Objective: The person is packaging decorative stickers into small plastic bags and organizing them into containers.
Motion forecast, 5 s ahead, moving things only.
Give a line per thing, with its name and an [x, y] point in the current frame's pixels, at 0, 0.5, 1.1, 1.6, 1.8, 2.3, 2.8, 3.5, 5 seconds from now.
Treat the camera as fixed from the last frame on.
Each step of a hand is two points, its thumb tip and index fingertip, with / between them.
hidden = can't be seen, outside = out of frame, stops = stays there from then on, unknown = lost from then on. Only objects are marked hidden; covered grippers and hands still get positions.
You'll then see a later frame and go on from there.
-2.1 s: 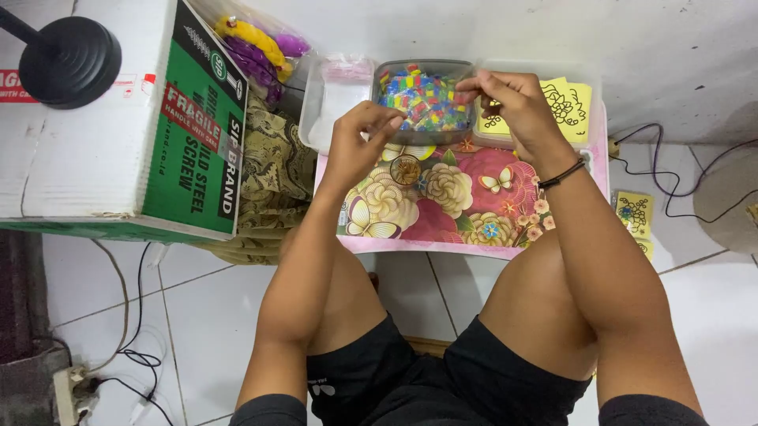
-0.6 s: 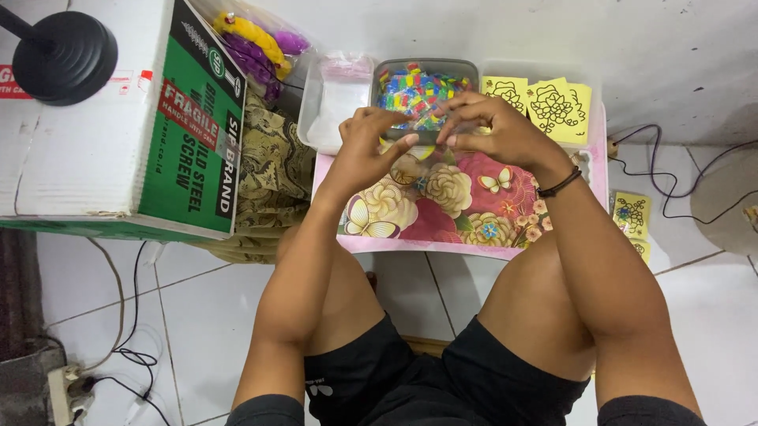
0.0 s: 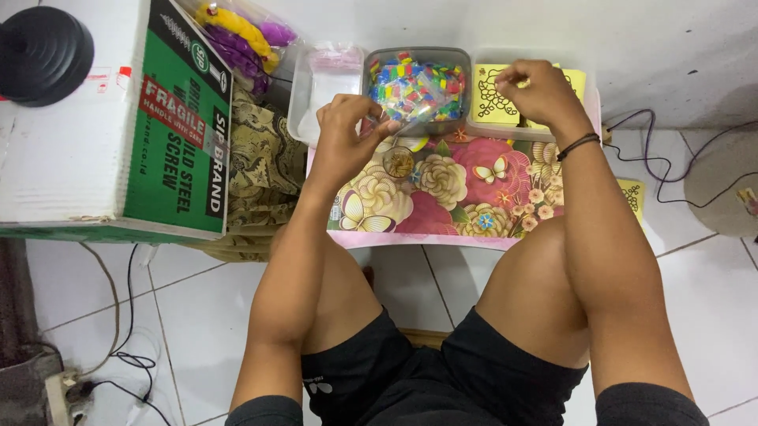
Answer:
clear plastic bag: [412, 109] [419, 108] [418, 112] [418, 112] [415, 113] [413, 103] [416, 102] [407, 100] [437, 103]
yellow flower sticker card: [559, 95] [559, 95] [563, 86] [583, 56] [556, 54] [493, 60] [481, 42] [445, 62] [409, 118]
left hand: [402, 129]/[383, 125] [404, 131]/[386, 127] [398, 135]/[380, 136] [398, 137]/[384, 134] [398, 139]/[383, 134] [398, 132]/[382, 133] [396, 126]/[381, 130] [382, 110]/[377, 122] [415, 132]/[416, 128]
right hand: [502, 88]/[501, 83] [534, 98]/[531, 93] [548, 109]/[560, 96] [600, 69]/[602, 52] [570, 47]/[558, 43] [520, 62]/[547, 10] [527, 46]/[540, 24] [500, 57]/[505, 43] [479, 75]/[467, 68]

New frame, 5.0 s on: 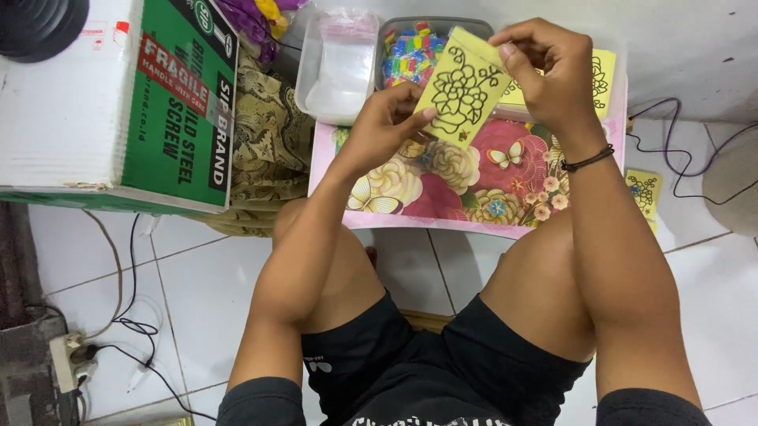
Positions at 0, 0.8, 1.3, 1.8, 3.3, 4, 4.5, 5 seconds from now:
clear plastic bag: [459, 83] [455, 93] [454, 94] [471, 90] [458, 115] [445, 71] [453, 69] [453, 73]
yellow flower sticker card: [462, 88] [447, 118] [445, 114] [460, 106] [446, 142] [437, 78] [435, 85] [433, 87]
left hand: [433, 113]/[434, 110] [439, 108]/[437, 104] [440, 102]/[437, 93] [428, 111]/[419, 108] [435, 135]/[435, 134] [423, 78]/[406, 70] [420, 87]/[402, 77] [420, 87]/[415, 76]
right hand: [507, 54]/[495, 46] [473, 92]/[465, 78] [472, 101]/[461, 76] [491, 94]/[476, 60] [478, 110]/[468, 94] [575, 16]/[545, 42] [447, 155]/[428, 137] [419, 164]/[411, 158]

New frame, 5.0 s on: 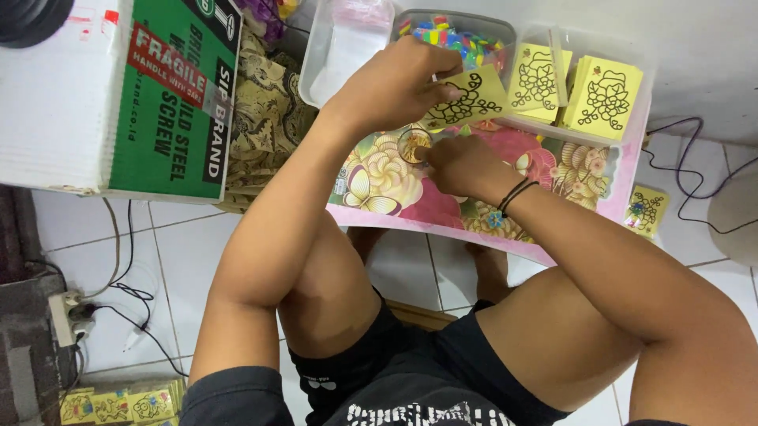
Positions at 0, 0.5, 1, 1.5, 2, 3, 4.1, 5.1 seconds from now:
clear plastic bag: [488, 85] [481, 82] [478, 85] [503, 109] [506, 116] [516, 126] [527, 77] [523, 103]
yellow flower sticker card: [464, 98] [456, 95] [453, 103] [475, 124] [478, 130] [491, 136] [502, 102] [501, 119]
left hand: [450, 96]/[445, 84] [437, 93]/[426, 80] [441, 108]/[426, 94] [471, 113]/[465, 110] [479, 114]/[467, 117] [493, 128]/[492, 112] [498, 134]/[487, 85] [493, 155]/[496, 99]
right hand: [436, 169]/[428, 161] [450, 157]/[438, 155] [552, 77]/[554, 73] [627, 85]/[627, 77] [568, 113]/[576, 94] [554, 141]/[546, 125] [642, 76]/[581, 61] [559, 136]/[560, 120]

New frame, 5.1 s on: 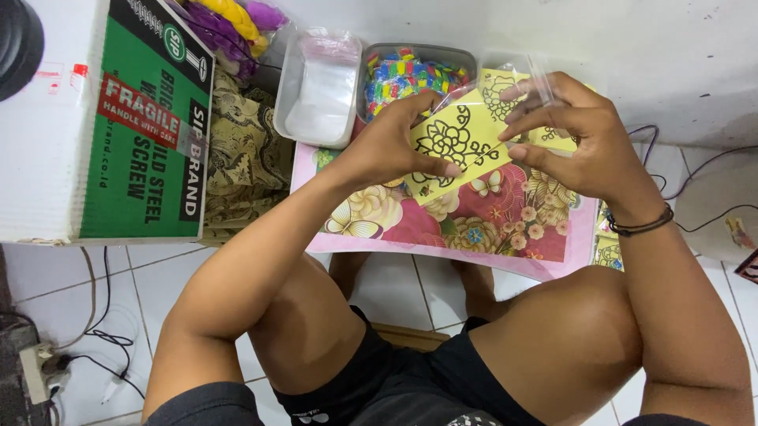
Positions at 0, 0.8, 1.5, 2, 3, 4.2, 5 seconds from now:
clear plastic bag: [474, 128] [475, 122] [472, 123] [472, 122] [471, 121] [466, 126] [415, 56]
yellow flower sticker card: [455, 144] [455, 137] [452, 137] [454, 136] [452, 133] [449, 137] [405, 70]
left hand: [452, 178]/[449, 125] [451, 166]/[442, 120] [449, 166]/[444, 119] [454, 158]/[443, 121] [444, 154]/[442, 113] [443, 155]/[441, 123] [408, 76]/[391, 60]
right hand: [511, 157]/[510, 142] [517, 130]/[512, 126] [532, 116]/[505, 128] [533, 122]/[502, 132] [534, 103]/[500, 131] [522, 116]/[490, 144] [540, 87]/[528, 77]

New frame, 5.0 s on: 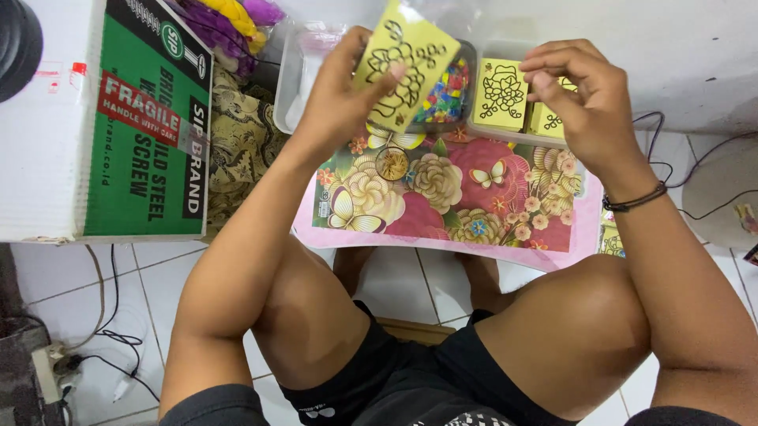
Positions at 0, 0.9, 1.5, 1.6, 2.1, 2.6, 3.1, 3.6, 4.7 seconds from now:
clear plastic bag: [411, 50] [378, 50] [401, 52] [404, 54] [413, 68] [440, 106] [450, 129] [458, 130] [471, 150]
yellow flower sticker card: [402, 64] [375, 57] [394, 66] [397, 68] [404, 86] [420, 121] [434, 141] [439, 143] [451, 160]
strip of small multicolored packets: hidden hidden hidden hidden [475, 76] [533, 64] [483, 108] [462, 122] [453, 151]
left hand: [404, 70]/[387, 55] [353, 57]/[353, 35] [373, 70]/[375, 47] [377, 73]/[378, 51] [387, 82]/[395, 60] [409, 107]/[419, 90] [423, 109]/[431, 106] [437, 124]/[444, 118] [431, 150]/[446, 140]
right hand: [537, 79]/[525, 69] [426, 129]/[424, 116] [414, 133]/[421, 111] [416, 131]/[427, 115] [491, 77]/[491, 73] [554, 61]/[554, 35] [503, 102]/[510, 85] [480, 113]/[499, 88] [478, 145]/[477, 137]

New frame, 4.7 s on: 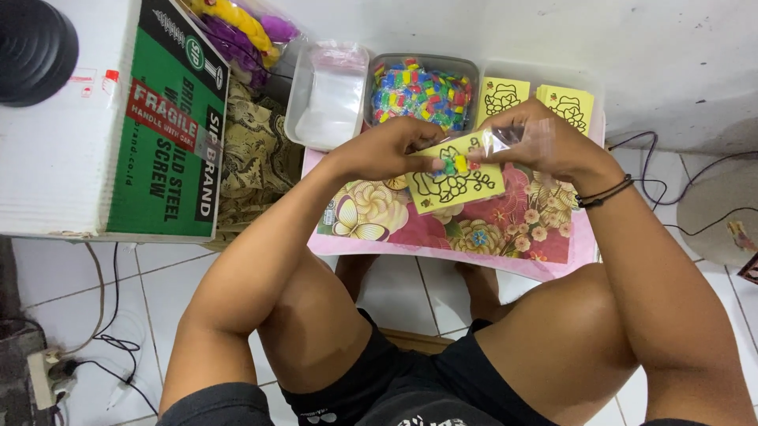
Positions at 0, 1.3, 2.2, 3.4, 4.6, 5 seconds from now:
clear plastic bag: [474, 163] [453, 76] [466, 72] [464, 75] [487, 102] [477, 104]
yellow flower sticker card: [455, 173] [449, 89] [464, 91] [466, 92] [485, 121] [477, 119]
strip of small multicolored packets: [456, 164] [435, 105] [448, 110] [454, 118] [469, 141] [462, 135]
left hand: [435, 163]/[449, 154] [435, 114]/[431, 89] [439, 110]/[442, 89] [429, 108]/[426, 103] [443, 119]/[446, 76] [441, 94]/[409, 42]
right hand: [481, 159]/[480, 152] [496, 114]/[485, 104] [496, 113]/[495, 116] [498, 134]/[496, 126] [517, 111]/[523, 63] [512, 111]/[526, 58]

